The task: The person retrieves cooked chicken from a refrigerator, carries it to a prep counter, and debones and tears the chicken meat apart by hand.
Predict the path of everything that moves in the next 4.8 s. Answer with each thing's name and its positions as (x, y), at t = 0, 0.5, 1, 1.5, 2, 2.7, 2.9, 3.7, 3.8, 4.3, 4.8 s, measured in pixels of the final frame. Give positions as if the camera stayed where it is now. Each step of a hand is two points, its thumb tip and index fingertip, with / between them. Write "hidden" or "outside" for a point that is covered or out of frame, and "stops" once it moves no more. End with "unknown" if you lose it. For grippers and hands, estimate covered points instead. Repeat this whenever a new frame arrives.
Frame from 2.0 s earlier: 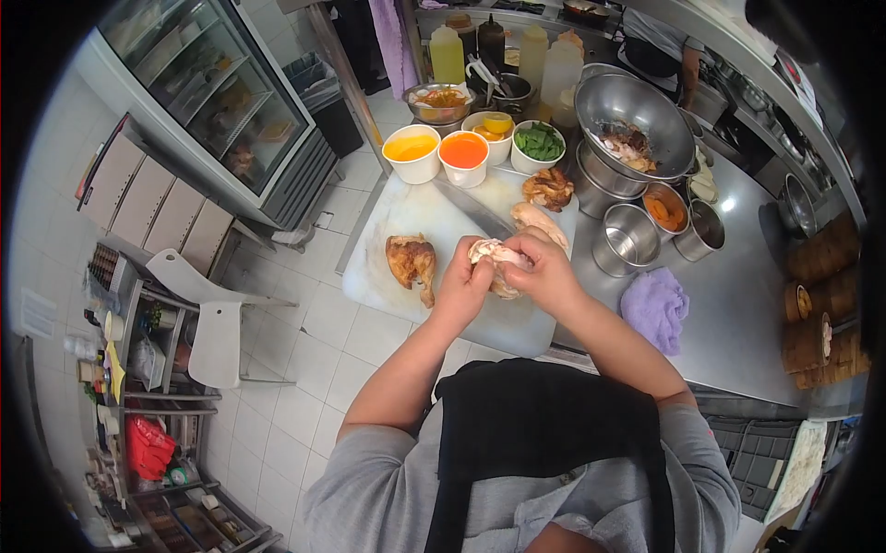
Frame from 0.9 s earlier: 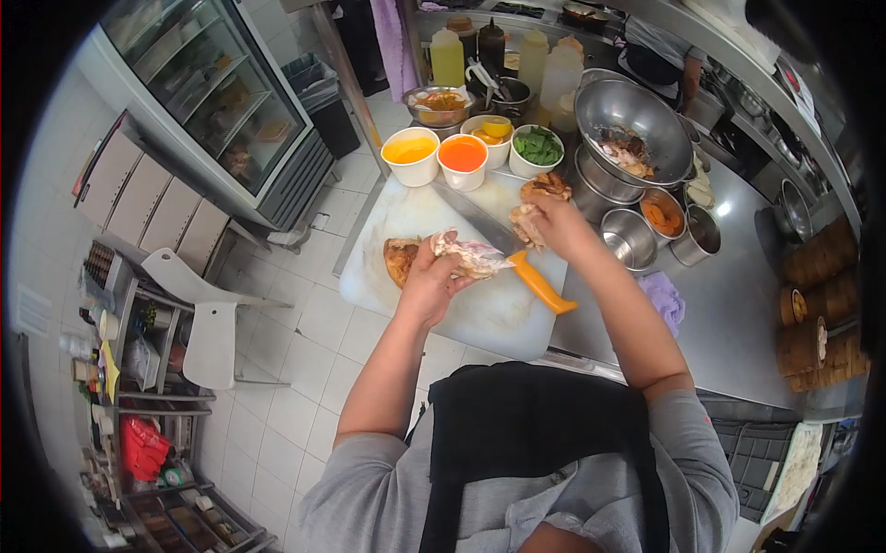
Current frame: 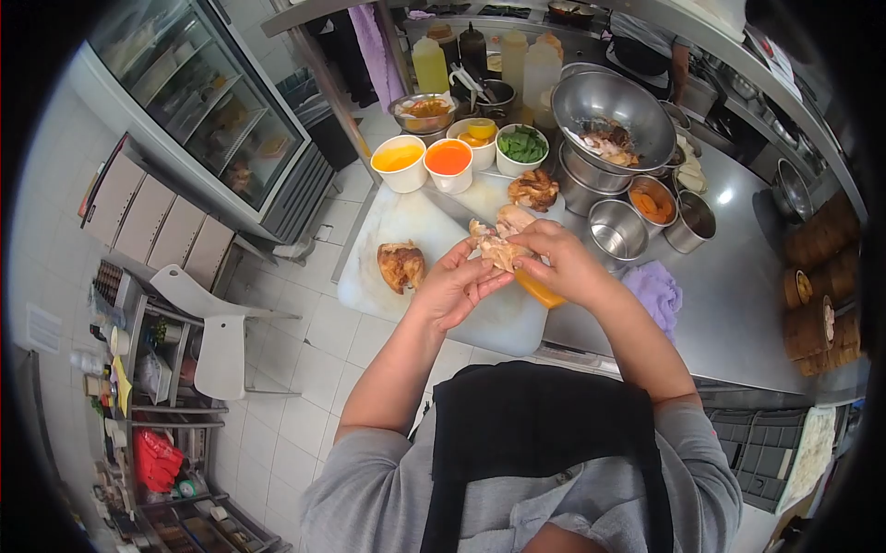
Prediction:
bony cooked chicken piece: (496, 247) (506, 245) (482, 250) (472, 251) (468, 250) (471, 242) (471, 238) (471, 244) (470, 246) (471, 247) (479, 223)
left hand: (490, 256)/(493, 231) (501, 240)/(508, 234) (480, 243)/(487, 246) (471, 251)/(480, 244) (476, 250)/(479, 243) (476, 253)/(475, 231) (474, 248)/(474, 228) (478, 248)/(476, 230) (477, 249)/(476, 233) (485, 254)/(476, 234) (488, 232)/(474, 213)
right hand: (523, 261)/(514, 237) (523, 268)/(518, 239) (503, 267)/(494, 247) (484, 264)/(486, 251) (484, 262)/(485, 251) (490, 248)/(490, 235) (489, 251)/(486, 232) (495, 247)/(491, 230) (495, 248)/(491, 233) (486, 249)/(486, 235) (490, 224)/(489, 218)

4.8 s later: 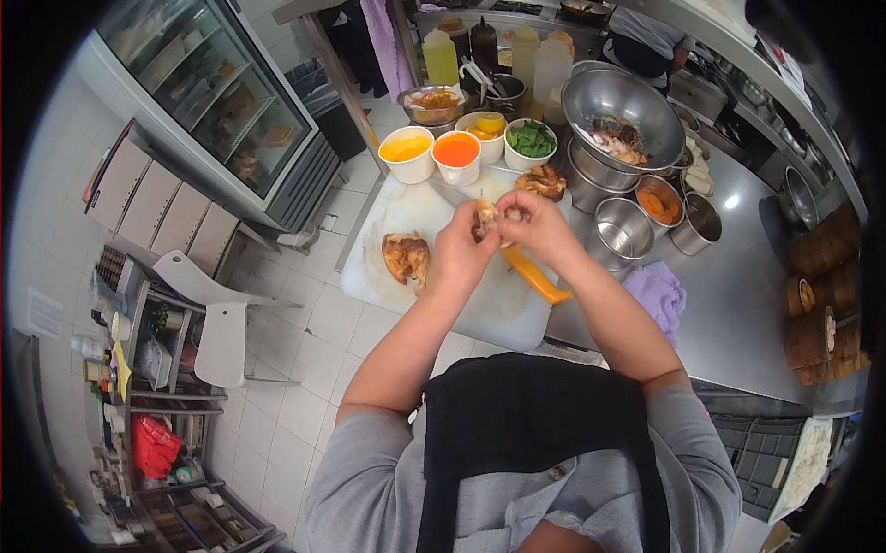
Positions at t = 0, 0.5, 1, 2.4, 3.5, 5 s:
bony cooked chicken piece: (486, 216) (476, 212) (456, 219) (464, 223) (484, 226) (465, 232)
left hand: (495, 225)/(481, 206) (474, 205)/(470, 190) (450, 214)/(448, 203) (478, 229)/(457, 213) (499, 235)/(495, 203) (454, 230)/(455, 218)
right hand: (497, 216)/(496, 210) (516, 197)/(510, 196) (532, 204)/(519, 203) (492, 230)/(494, 213) (515, 231)/(512, 216) (526, 217)/(524, 211)

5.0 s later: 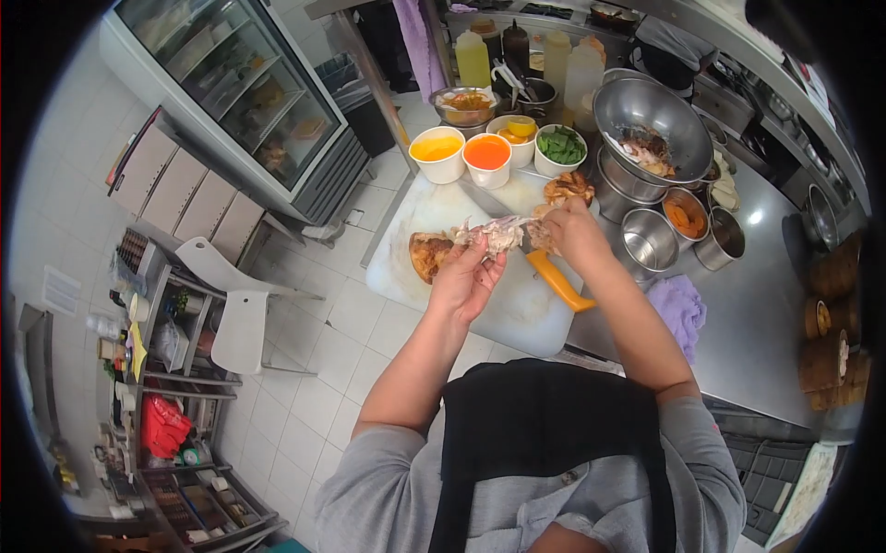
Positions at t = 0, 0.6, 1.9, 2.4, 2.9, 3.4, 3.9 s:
bony cooked chicken piece: (493, 235) (525, 263) (482, 239) (527, 209) (644, 137) stops
left hand: (482, 233)/(484, 221) (521, 248)/(530, 233) (472, 225)/(483, 218) (528, 174)/(539, 174) (627, 106)/(601, 81) (468, 211)/(456, 195) (418, 266)/(414, 251)
right hand: (554, 223)/(552, 217) (553, 229)/(540, 209) (557, 221)/(557, 218) (564, 236)/(560, 228) (670, 304)/(665, 293) (629, 300)/(622, 299) (466, 266)/(463, 256)

